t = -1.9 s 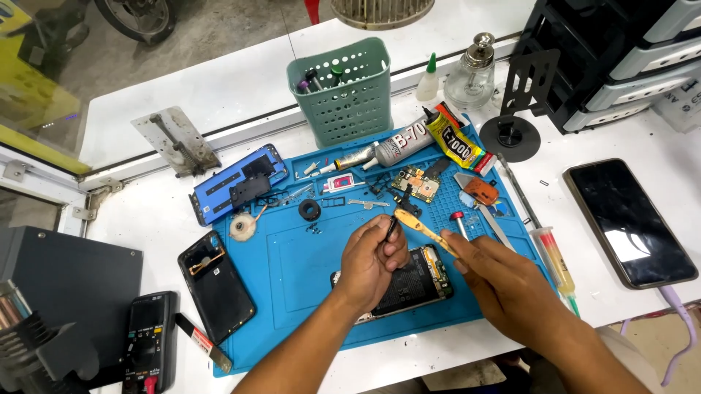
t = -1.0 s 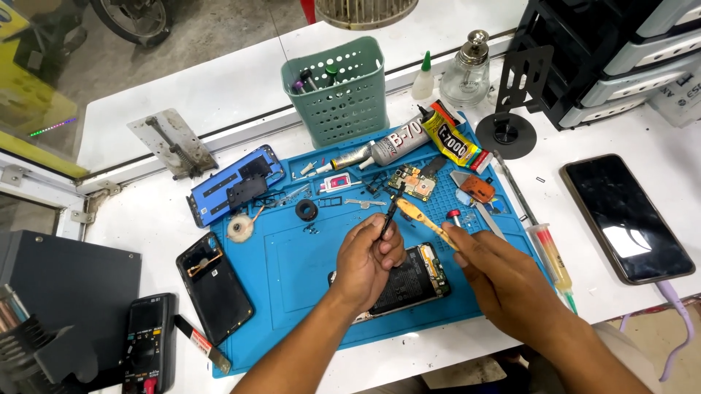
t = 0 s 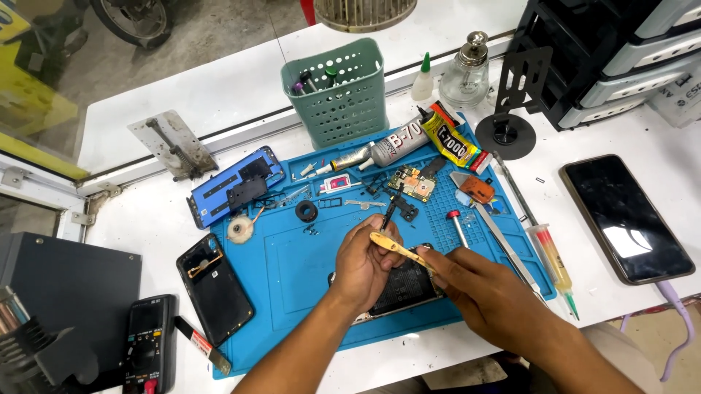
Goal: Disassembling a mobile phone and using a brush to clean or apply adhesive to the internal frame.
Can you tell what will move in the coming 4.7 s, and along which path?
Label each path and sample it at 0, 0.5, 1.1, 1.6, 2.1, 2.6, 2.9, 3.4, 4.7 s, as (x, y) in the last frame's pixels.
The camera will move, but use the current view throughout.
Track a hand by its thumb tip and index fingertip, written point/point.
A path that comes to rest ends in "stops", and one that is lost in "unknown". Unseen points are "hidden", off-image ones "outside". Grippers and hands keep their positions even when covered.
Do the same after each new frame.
yellow toothbrush: (424, 263) (428, 258) (442, 238) (435, 245) (431, 254) (439, 239) (434, 253) (430, 255) (424, 259)
right hand: (446, 283)/(424, 247) (448, 279)/(428, 244) (456, 264)/(444, 229) (452, 269)/(435, 236) (448, 274)/(431, 238) (454, 266)/(440, 229) (447, 275)/(431, 237) (446, 275)/(429, 238) (442, 280)/(425, 244)

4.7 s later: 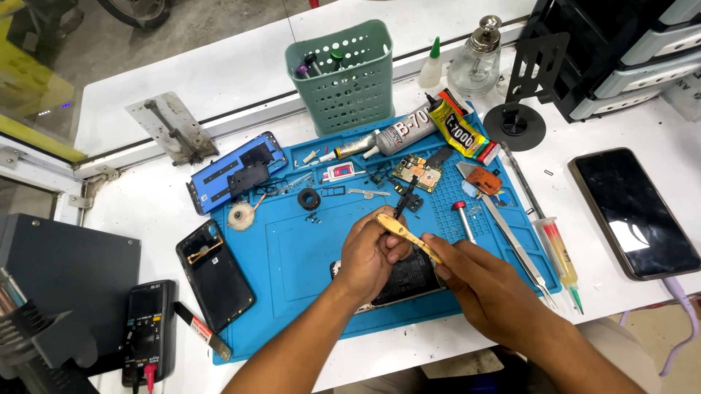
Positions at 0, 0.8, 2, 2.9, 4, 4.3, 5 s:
yellow toothbrush: (429, 252) (434, 246) (450, 235) (458, 230) (455, 227) (454, 230) (436, 246)
right hand: (447, 273)/(431, 236) (449, 266)/(434, 230) (458, 261)/(446, 223) (462, 255)/(453, 221) (458, 255)/(451, 223) (457, 258)/(447, 226) (453, 261)/(441, 233)

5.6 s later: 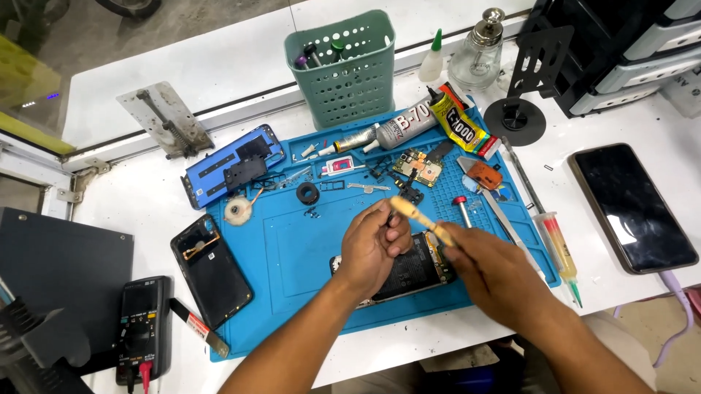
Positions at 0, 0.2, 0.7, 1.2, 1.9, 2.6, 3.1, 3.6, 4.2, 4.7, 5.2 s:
yellow toothbrush: (441, 234) (439, 241) (468, 212) (454, 225) (497, 211) (519, 232) (505, 233) (501, 227) (505, 228) (504, 232) (495, 235)
small black speaker module: (396, 206) (398, 202) (398, 200) (396, 206) (387, 180) (360, 193) (339, 208) (313, 230) stops
opened phone frame with battery: (395, 269) (395, 269) (395, 269) (395, 269) (395, 269) (395, 269) (395, 269) (395, 269) (393, 266) (387, 241) (396, 247)
left hand: (389, 204)/(390, 227) (387, 203)/(391, 224) (388, 204)/(392, 226) (388, 204)/(391, 227) (379, 196)/(382, 195) (347, 196)/(353, 191) (326, 214)/(328, 213) (403, 241)/(398, 221) (432, 294)/(414, 233) (427, 267)/(400, 206) (437, 269)/(409, 218)
right hand: (452, 252)/(441, 222) (451, 256)/(442, 225) (472, 240)/(469, 209) (460, 251)/(453, 217) (494, 229)/(489, 211) (516, 254)/(523, 208) (506, 255)/(511, 213) (506, 248)/(510, 207) (504, 256)/(511, 212) (501, 258)/(510, 214) (484, 263)/(495, 215)

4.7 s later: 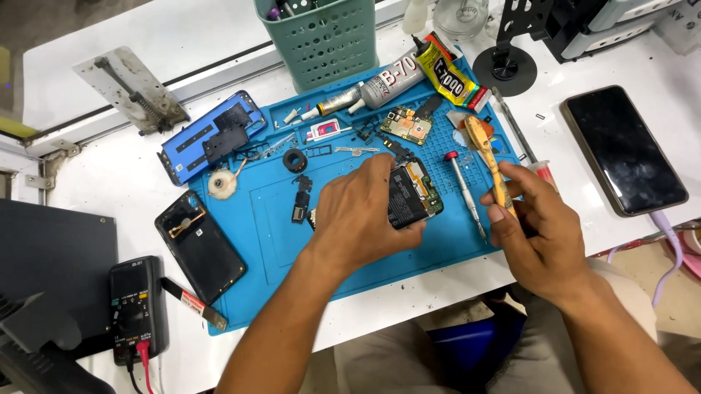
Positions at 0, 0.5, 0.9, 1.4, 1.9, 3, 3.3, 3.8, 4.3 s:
yellow toothbrush: (497, 184) (489, 188) (491, 183) (481, 182) (482, 183) (498, 177) (508, 178) (509, 181) (489, 190)
opened phone frame with battery: (378, 204) (388, 209) (386, 212) (384, 213) (386, 215) (390, 211) (387, 215) (384, 214) (381, 217)
left hand: (421, 227)/(389, 166) (431, 228)/(399, 178) (434, 226)/(398, 187) (432, 224)/(398, 192) (431, 226)/(399, 190) (437, 228)/(403, 187) (446, 217)/(398, 184) (427, 213)/(397, 184) (425, 210)/(399, 180)
right hand: (496, 211)/(503, 165) (478, 217)/(488, 168) (479, 207)/(482, 162) (469, 204)/(470, 162) (472, 201)/(471, 162) (489, 198)/(489, 156) (501, 197)/(498, 157) (499, 200)/(498, 156) (481, 201)/(479, 166)

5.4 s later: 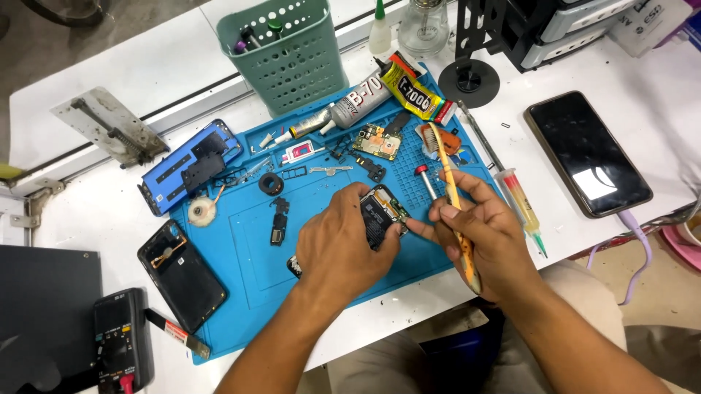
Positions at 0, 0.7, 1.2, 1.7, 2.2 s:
yellow toothbrush: (455, 200) (468, 194) (465, 194) (457, 196) (459, 192)
left hand: (397, 228)/(364, 188) (399, 228)/(363, 189) (395, 226)/(363, 188) (388, 223)/(359, 203) (386, 221)/(356, 207)
right hand: (445, 209)/(443, 180) (459, 205)/(458, 173) (456, 206)/(455, 174) stops

